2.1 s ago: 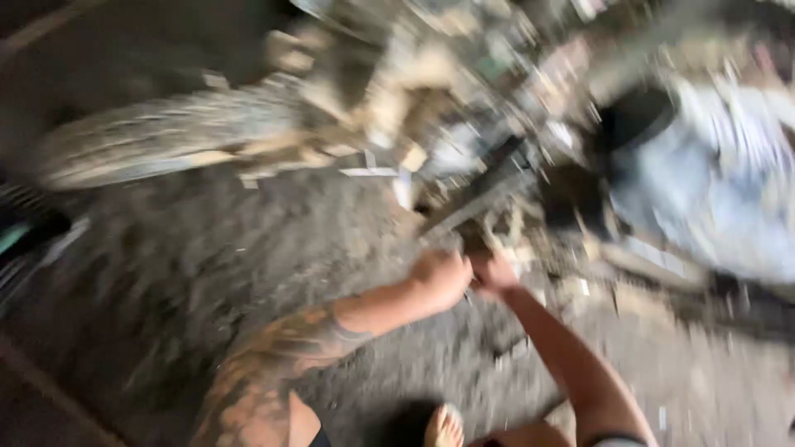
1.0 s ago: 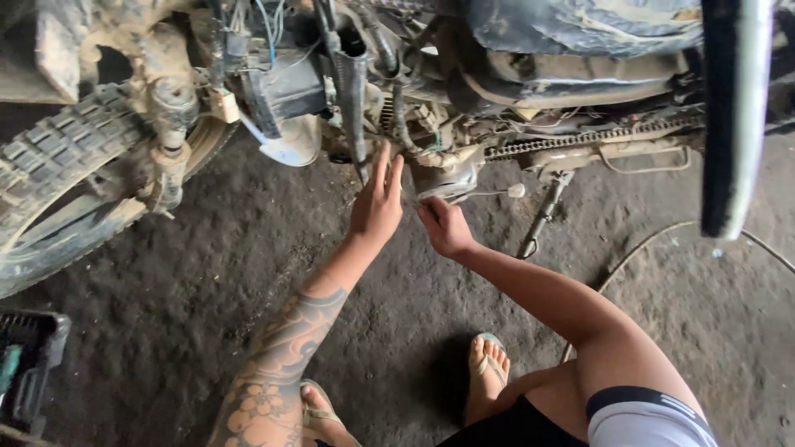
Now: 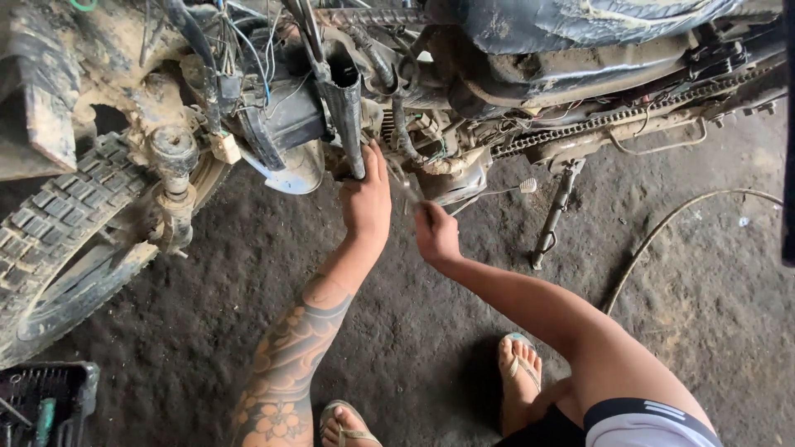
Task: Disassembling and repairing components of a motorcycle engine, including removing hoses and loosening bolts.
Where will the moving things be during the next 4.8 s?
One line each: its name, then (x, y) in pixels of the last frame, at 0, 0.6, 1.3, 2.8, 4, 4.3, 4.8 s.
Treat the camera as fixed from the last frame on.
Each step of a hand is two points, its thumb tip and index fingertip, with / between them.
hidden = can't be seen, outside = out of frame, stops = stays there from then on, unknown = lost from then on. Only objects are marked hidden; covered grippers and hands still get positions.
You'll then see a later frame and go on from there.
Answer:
small metal combination wrench: (409, 190) (394, 176) (381, 169) (401, 170) (370, 170) (381, 162) (387, 172)
left hand: (366, 175)/(371, 145) (361, 178)/(364, 152) (364, 177)/(360, 153) (359, 176)/(362, 150) (342, 190)/(356, 153) (342, 189)/(351, 161) (346, 185)/(348, 165)
right hand: (417, 207)/(411, 203) (398, 178)/(395, 172) (377, 171)/(369, 170) (400, 175)/(400, 195) (370, 159)/(358, 166) (386, 162)/(384, 173) (396, 174)/(397, 185)

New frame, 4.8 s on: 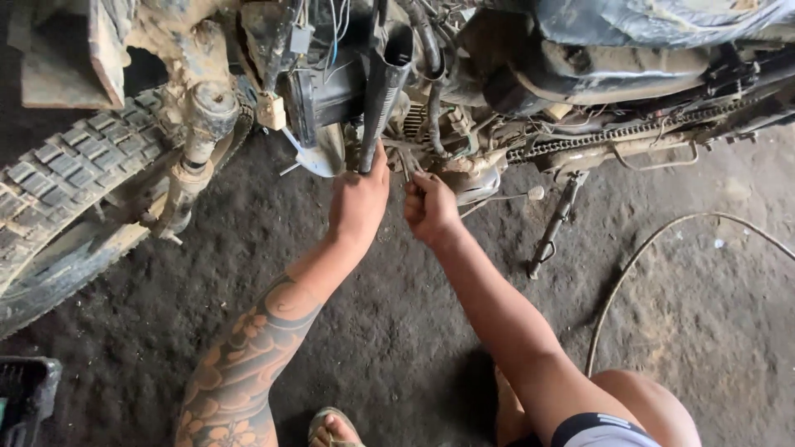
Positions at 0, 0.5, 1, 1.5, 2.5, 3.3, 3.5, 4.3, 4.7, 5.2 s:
small metal combination wrench: (406, 165) (401, 163) (416, 154) (400, 163) (412, 161) (410, 154) (421, 161) (455, 199) (405, 160) (446, 139)
left hand: (368, 173)/(372, 154) (391, 165)/(394, 137) (379, 176)/(385, 147) (384, 176)/(386, 147) (373, 181)/(383, 146) (369, 172)/(378, 152) (367, 170)/(374, 162) (375, 169)/(380, 152) (372, 172)/(390, 138) (373, 177)/(391, 148)
right hand: (415, 168)/(415, 179) (396, 161)/(393, 168) (424, 154)/(426, 159) (398, 165)/(399, 175) (414, 176)/(426, 169) (416, 158)/(425, 163) (431, 161)/(436, 162) (444, 188)/(453, 190) (417, 160)/(402, 170) (445, 136)/(429, 146)

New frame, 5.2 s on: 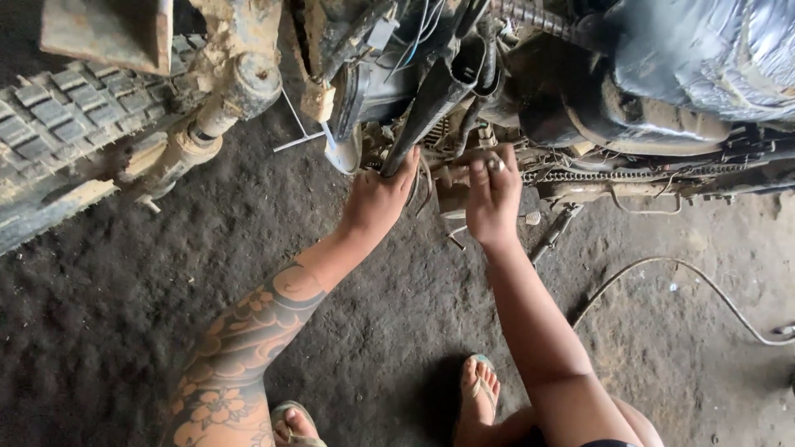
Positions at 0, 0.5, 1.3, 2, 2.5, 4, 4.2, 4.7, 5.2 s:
small metal combination wrench: (476, 158) (428, 177) (428, 152) (429, 164) (422, 182) (425, 155) stops
long black plastic fairing panel: (435, 97) (435, 97) (435, 97) (435, 97) (435, 97) (392, 111) (387, 110) (360, 149) (730, 266)
left hand: (385, 180)/(410, 154) (391, 180)/(407, 155) (394, 186)/(401, 175) (395, 183)/(405, 171) (397, 186)/(423, 147) (346, 211)/(368, 199) (335, 207)/(340, 210) (322, 306)/(305, 272) (616, 369)/(587, 370)
right hand: (475, 155)/(456, 161) (419, 188)/(416, 175) (421, 170)/(419, 158) (431, 184)/(427, 166) (410, 183)/(414, 163) (421, 172)/(420, 156) (420, 170)/(420, 153) (420, 171)/(420, 149) (423, 178)/(423, 167)

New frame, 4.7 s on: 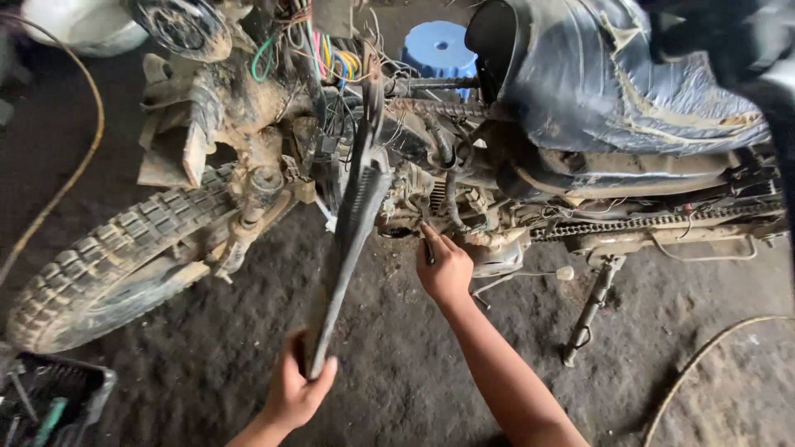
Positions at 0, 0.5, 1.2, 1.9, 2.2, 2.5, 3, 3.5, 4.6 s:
small metal combination wrench: (425, 228) (424, 227) (424, 224) (428, 233) (428, 232) (428, 232) (428, 231) (433, 232) (440, 236)
long black plastic fairing panel: (352, 230) (520, 287) (620, 89) (687, 147) hidden hidden hidden hidden hidden
left hand: (336, 366)/(325, 335) (570, 424)/(546, 426) (703, 202)/(678, 183) (736, 139)/(668, 139) outside (719, 190)/(691, 178) (469, 316)/(471, 309) (407, 244)/(416, 235) (407, 244)/(410, 240)
right hand: (424, 242)/(422, 224) (431, 248)/(433, 238) (422, 259)/(425, 235) (424, 250)/(426, 225) (459, 239)/(465, 213) (436, 245)/(441, 218) (421, 263)/(421, 234) (440, 250)/(426, 243) (450, 260)/(439, 255)

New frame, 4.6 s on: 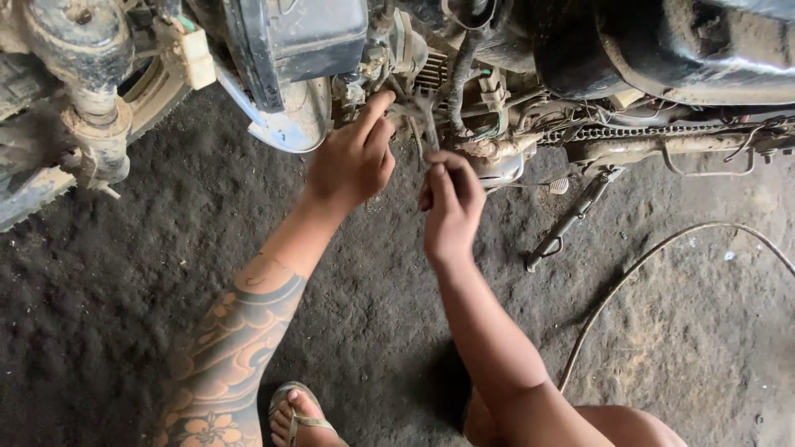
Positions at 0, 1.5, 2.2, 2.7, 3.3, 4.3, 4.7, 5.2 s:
small metal combination wrench: (430, 130) (439, 314) (440, 315) (441, 317) (445, 314) (435, 306) (432, 303) (439, 312)
left hand: (378, 139)/(383, 133) (419, 74)/(404, 80) (429, 69)/(414, 89) (429, 71)/(412, 87) (430, 72)/(415, 83) (439, 71)/(423, 89) (431, 75)/(421, 77) (427, 68)/(425, 81)
right hand: (441, 167)/(427, 159) (449, 320)/(439, 319) (445, 318)/(437, 316) (446, 321)/(438, 318) (445, 319)/(442, 319) (456, 295)/(440, 283) (443, 315)/(434, 313) (438, 318)/(435, 314)

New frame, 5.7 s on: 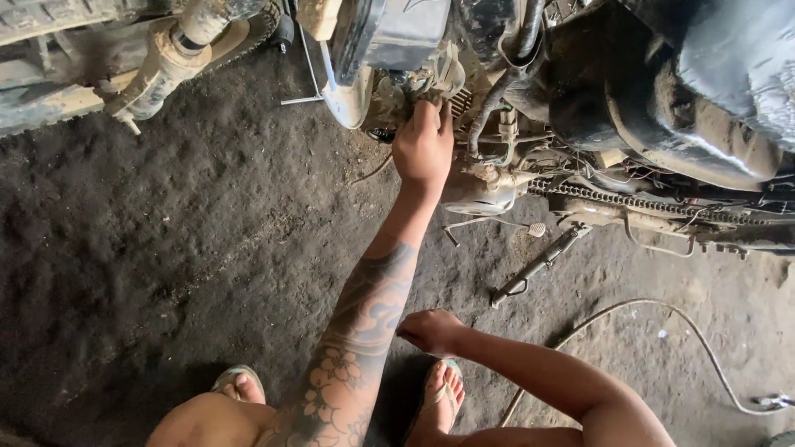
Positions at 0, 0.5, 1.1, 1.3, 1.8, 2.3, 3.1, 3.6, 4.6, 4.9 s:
small metal combination wrench: (400, 332) (394, 287) (385, 217) (376, 189) (371, 150) (372, 267) (369, 277) (358, 286) (352, 259) (358, 197)
left hand: (448, 104)/(438, 121) (458, 267)/(448, 244) (402, 232)/(400, 231) (402, 190)/(401, 197) (391, 154)/(395, 159) (382, 281)/(376, 286) (364, 288)/(361, 292) (347, 296)/(345, 300) (335, 265)/(340, 272) (331, 195)/(357, 191)
right hand: (399, 338)/(399, 336) (423, 270)/(416, 270) (422, 107)/(455, 114) (424, 105)/(455, 110) (428, 103)/(459, 110) (440, 107)/(465, 106) (427, 100)/(454, 93) (426, 102)/(445, 101) (436, 110)/(463, 104) (437, 114)/(460, 109)

